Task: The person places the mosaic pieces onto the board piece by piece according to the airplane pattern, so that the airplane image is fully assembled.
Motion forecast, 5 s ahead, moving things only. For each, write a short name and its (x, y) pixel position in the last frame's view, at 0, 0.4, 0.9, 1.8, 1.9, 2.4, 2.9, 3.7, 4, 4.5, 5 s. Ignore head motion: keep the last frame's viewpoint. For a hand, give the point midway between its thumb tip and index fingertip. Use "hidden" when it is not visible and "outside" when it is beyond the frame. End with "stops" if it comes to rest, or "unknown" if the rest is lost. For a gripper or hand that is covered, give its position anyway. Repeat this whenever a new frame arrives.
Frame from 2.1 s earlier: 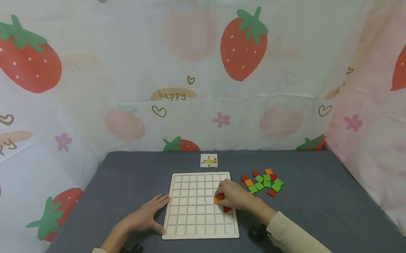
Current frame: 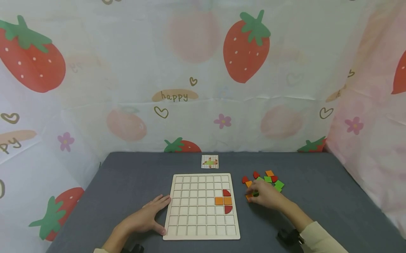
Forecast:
orange square tile: (249, 197) (250, 197) (250, 198) (241, 199) (239, 199) (228, 203) (220, 207) stops
right hand: (242, 193) (241, 195) (242, 196) (234, 195) (232, 196) (222, 199) (214, 204) (213, 205) (213, 205) (216, 201) (226, 194)

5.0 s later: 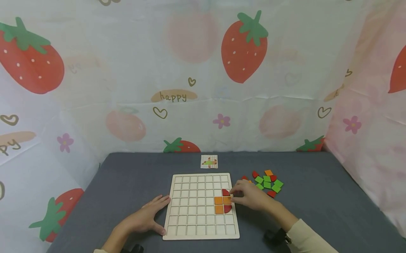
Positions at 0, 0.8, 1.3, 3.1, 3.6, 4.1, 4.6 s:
green square tile: (278, 183) (278, 183) (278, 183) (280, 186) (272, 181) (260, 180) (240, 184)
right hand: (226, 193) (258, 177) (268, 179) (270, 185) (262, 180) (250, 179) (233, 182)

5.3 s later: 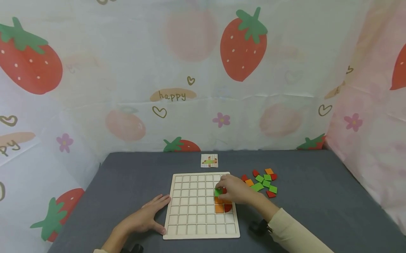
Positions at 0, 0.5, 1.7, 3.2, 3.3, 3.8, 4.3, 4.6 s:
green square tile: (218, 192) (211, 198) stops
right hand: (213, 190) (207, 194) (206, 196) (245, 183) (250, 183) (264, 182) (266, 186) (265, 186)

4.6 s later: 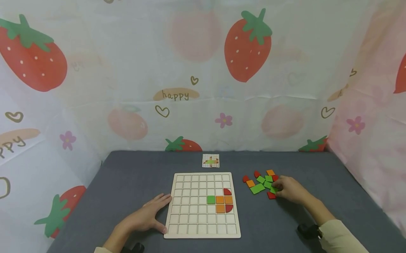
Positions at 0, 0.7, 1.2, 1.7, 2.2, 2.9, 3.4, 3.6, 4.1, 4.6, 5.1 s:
green square tile: (274, 190) (273, 188) (268, 187) (258, 188) (245, 192) (228, 198) (217, 202) (214, 204) (211, 207) stops
right hand: (266, 187) (265, 187) (260, 185) (251, 186) (239, 189) (222, 193) (213, 198) (210, 200) (208, 203) stops

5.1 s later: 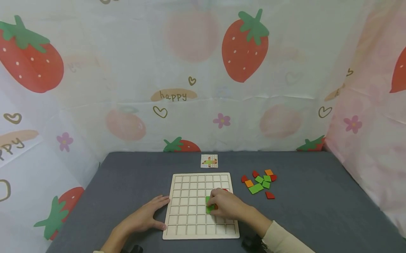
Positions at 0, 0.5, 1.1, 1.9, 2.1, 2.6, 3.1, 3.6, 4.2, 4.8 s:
green square tile: (266, 185) (266, 185) (266, 185) (266, 185) (266, 185) (266, 185) (267, 185) (266, 185) (265, 184) (256, 184)
right hand: (207, 204) (207, 201) (221, 190) (247, 180) (251, 180) (257, 183) (258, 184) (258, 184) (257, 182) (248, 181)

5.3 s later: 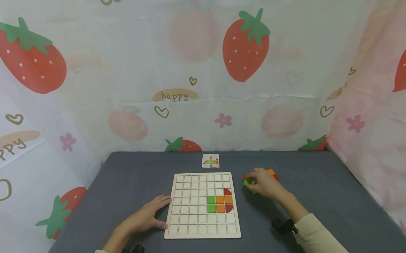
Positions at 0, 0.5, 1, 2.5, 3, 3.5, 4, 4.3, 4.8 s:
green square tile: (247, 183) (237, 183) (220, 188) (203, 200) stops
right hand: (241, 180) (232, 181) (215, 185) (200, 195) (211, 185) (231, 177) (248, 174) (256, 175) (259, 176)

